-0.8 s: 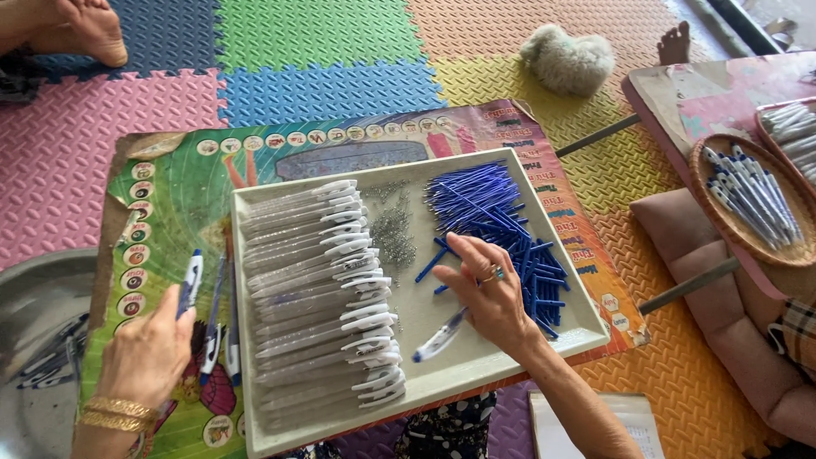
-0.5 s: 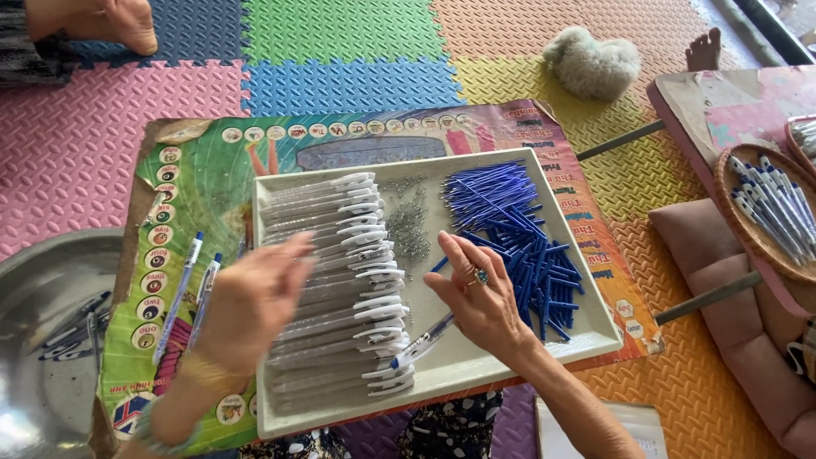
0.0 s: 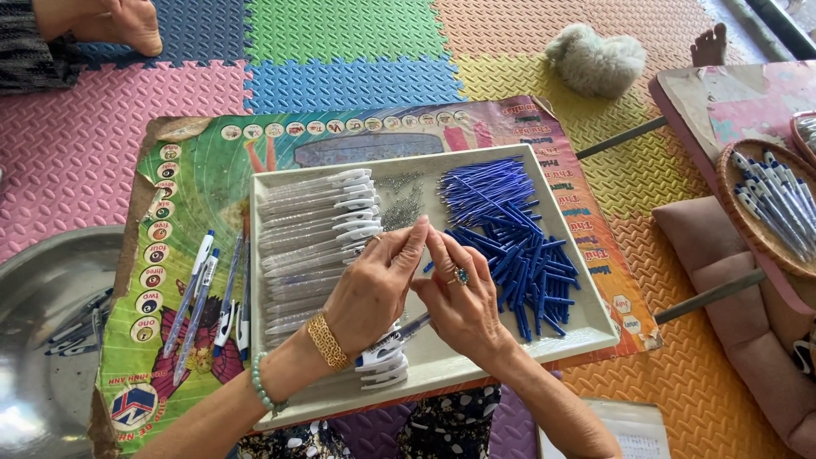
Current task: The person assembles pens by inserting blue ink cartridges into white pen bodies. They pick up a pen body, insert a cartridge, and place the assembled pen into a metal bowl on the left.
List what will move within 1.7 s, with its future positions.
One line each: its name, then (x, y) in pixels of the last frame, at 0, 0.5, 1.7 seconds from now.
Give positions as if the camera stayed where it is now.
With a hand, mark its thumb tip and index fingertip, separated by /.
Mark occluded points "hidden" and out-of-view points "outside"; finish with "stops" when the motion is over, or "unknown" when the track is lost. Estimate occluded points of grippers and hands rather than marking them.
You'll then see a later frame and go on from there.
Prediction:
white and blue pen: (403, 334) (400, 329) (400, 314)
left hand: (416, 261)/(430, 223) (415, 248)/(426, 232) (424, 231)/(417, 237)
right hand: (422, 275)/(418, 286) (421, 272)/(425, 286) (431, 264)/(424, 269)

